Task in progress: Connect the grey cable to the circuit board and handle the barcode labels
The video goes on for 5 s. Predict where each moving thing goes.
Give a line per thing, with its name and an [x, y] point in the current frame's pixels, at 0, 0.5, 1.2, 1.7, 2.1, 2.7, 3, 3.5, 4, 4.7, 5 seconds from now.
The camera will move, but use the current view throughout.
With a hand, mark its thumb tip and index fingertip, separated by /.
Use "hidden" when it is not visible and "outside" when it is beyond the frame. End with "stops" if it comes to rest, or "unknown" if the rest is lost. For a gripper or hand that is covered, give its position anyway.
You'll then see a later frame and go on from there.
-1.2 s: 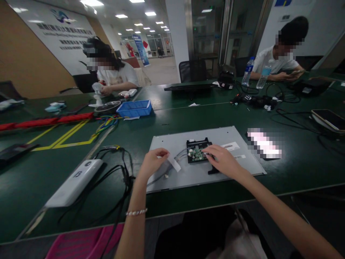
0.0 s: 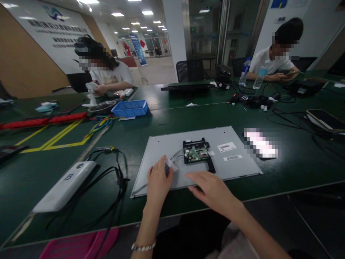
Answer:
long white tape strip: [171, 165] [175, 162] [170, 160] [153, 154] [156, 162] stops
small white tape piece: [211, 153] [211, 153] [211, 151] [221, 147] [220, 147] [220, 146] [219, 144] stops
left hand: [169, 168]/[167, 158] [178, 172]/[178, 164] [172, 173]/[175, 167] [154, 167]/[158, 161] [159, 168]/[160, 166] [189, 140]/[189, 137] [190, 140]/[190, 142] [186, 140]/[187, 142] [183, 133]/[184, 135] [183, 138]/[184, 135] [185, 142]/[186, 141]
right hand: [193, 188]/[185, 176] [215, 157]/[211, 154] [218, 152]/[213, 152] [228, 147]/[224, 145] [226, 147]/[222, 147] [224, 148]/[220, 147] [224, 148]/[220, 147] [223, 149]/[219, 148] [223, 148]/[220, 148] [221, 150]/[219, 144] [223, 147]/[220, 144]

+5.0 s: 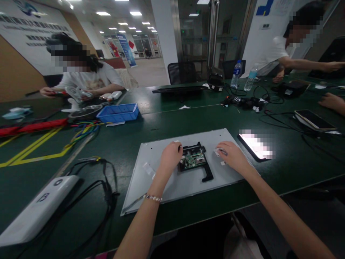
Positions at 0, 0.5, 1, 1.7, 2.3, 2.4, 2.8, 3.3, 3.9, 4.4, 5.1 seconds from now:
small white tape piece: [179, 147] [176, 145] [189, 142] [206, 139] [206, 139] [206, 139] [206, 138] hidden hidden hidden hidden
left hand: [181, 148]/[182, 147] [172, 148]/[171, 151] [174, 149]/[173, 152] [180, 149]/[181, 148] [180, 151]/[180, 149] [180, 151]/[180, 150] [179, 151]/[179, 149] [179, 150]/[179, 149] [179, 151]/[179, 151] [179, 151]/[184, 149] [182, 148]/[184, 145]
right hand: [220, 152]/[217, 148] [182, 146]/[179, 145] [181, 139]/[181, 141] [209, 141]/[208, 140] [208, 139]/[208, 140] [208, 139]/[207, 140] [208, 138]/[207, 138] [195, 142]/[194, 143] [187, 148]/[186, 149] [187, 149]/[185, 150] [220, 144]/[216, 141]

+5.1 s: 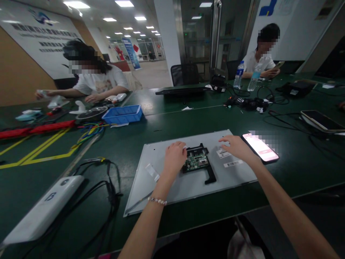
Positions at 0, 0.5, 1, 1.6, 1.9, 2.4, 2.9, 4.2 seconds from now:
long white tape strip: [153, 172] [153, 172] [153, 172] [153, 172] [153, 172] [153, 172] [154, 173] [169, 177]
small white tape piece: [220, 152] [220, 152] [214, 156] [213, 158] [212, 159] [213, 155] [211, 160] [211, 160]
left hand: [184, 148]/[186, 145] [186, 148]/[188, 148] [189, 146]/[192, 143] [211, 164]/[213, 161] [212, 168]/[213, 164] [214, 167]/[215, 164] [153, 162]/[150, 154] [167, 181]/[169, 174]
right hand: [223, 145]/[219, 141] [224, 153]/[221, 152] [216, 155]/[213, 154] [211, 158]/[210, 158] [212, 159]/[209, 158] [214, 156]/[211, 156] [219, 151]/[216, 151] [171, 212]/[166, 190]

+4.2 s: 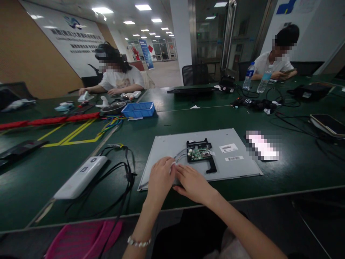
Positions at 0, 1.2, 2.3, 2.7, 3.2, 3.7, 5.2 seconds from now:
long white tape strip: [175, 163] [176, 164] [163, 155] stops
small white tape piece: [212, 153] [214, 154] [226, 146] [225, 146] [226, 143] [225, 144] [220, 143]
left hand: [172, 165]/[175, 160] [177, 167]/[177, 161] [167, 163]/[167, 163] [192, 143]/[192, 143] [192, 136]/[192, 140] [217, 139]/[216, 140] [192, 163]/[189, 137]
right hand: [174, 190]/[171, 172] [219, 158]/[215, 153] [235, 149]/[228, 145] [232, 148]/[226, 147] [232, 147]/[226, 146] [232, 147]/[227, 147] [216, 139]/[215, 140]

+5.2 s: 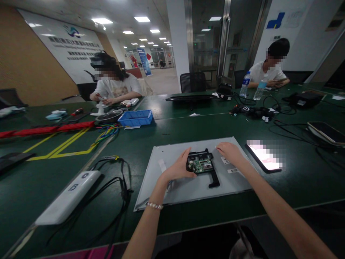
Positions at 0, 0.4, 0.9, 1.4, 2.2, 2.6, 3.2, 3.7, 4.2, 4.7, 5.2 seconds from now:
small white tape piece: [223, 158] [223, 158] [223, 158] [223, 158] [226, 158] [227, 158] [226, 160] [216, 164] [215, 163] [217, 164] [217, 165]
small white tape piece: [217, 148] [209, 144] hidden hidden [202, 150] stops
left hand: [195, 177]/[191, 147] [194, 176]/[190, 148] [194, 177]/[191, 148] [195, 176]/[190, 148] [194, 177]/[190, 148] [195, 176]/[190, 148] [198, 176]/[197, 147] [210, 174]/[218, 162] [208, 173]/[217, 167] [173, 153]/[172, 145] [164, 162]/[164, 161]
right hand: [219, 149]/[218, 150] [212, 146]/[210, 146] [204, 153]/[203, 154] [203, 151]/[202, 153] [209, 148]/[204, 146] [233, 158]/[229, 154] [230, 159]/[228, 159] [219, 163]/[215, 162] [218, 164]/[214, 162] [222, 161]/[218, 161] [224, 161]/[219, 162]

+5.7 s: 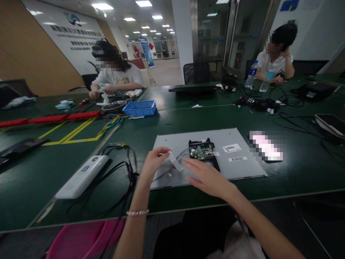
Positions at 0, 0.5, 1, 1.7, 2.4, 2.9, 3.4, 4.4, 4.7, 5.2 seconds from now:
long white tape strip: [175, 162] [175, 163] [173, 160] [174, 161] [178, 163] [171, 158] [170, 156] [166, 150] stops
small white tape piece: [217, 154] [217, 154] [217, 154] [217, 154] [216, 152] [216, 152] [218, 147] [225, 141] [228, 139] [228, 139]
small white tape piece: [204, 142] [204, 142] [204, 142] [204, 142] [204, 142] [204, 142] [204, 142] [203, 138] [203, 139] [219, 136]
left hand: [171, 153]/[171, 152] [174, 167]/[176, 159] [174, 172]/[178, 161] [175, 166]/[172, 157] [183, 171]/[182, 160] [178, 171]/[182, 166] [168, 162]/[171, 156] [194, 142]/[193, 136] [194, 143]/[194, 140] [193, 142]/[194, 140]
right hand: [190, 179]/[182, 163] [179, 191]/[175, 172] [178, 195]/[176, 171] [177, 204]/[179, 175] [220, 157]/[216, 151] [219, 157]/[216, 154] [224, 151]/[220, 150] [210, 141]/[206, 137] [205, 139]/[202, 140] [229, 137]/[222, 135]

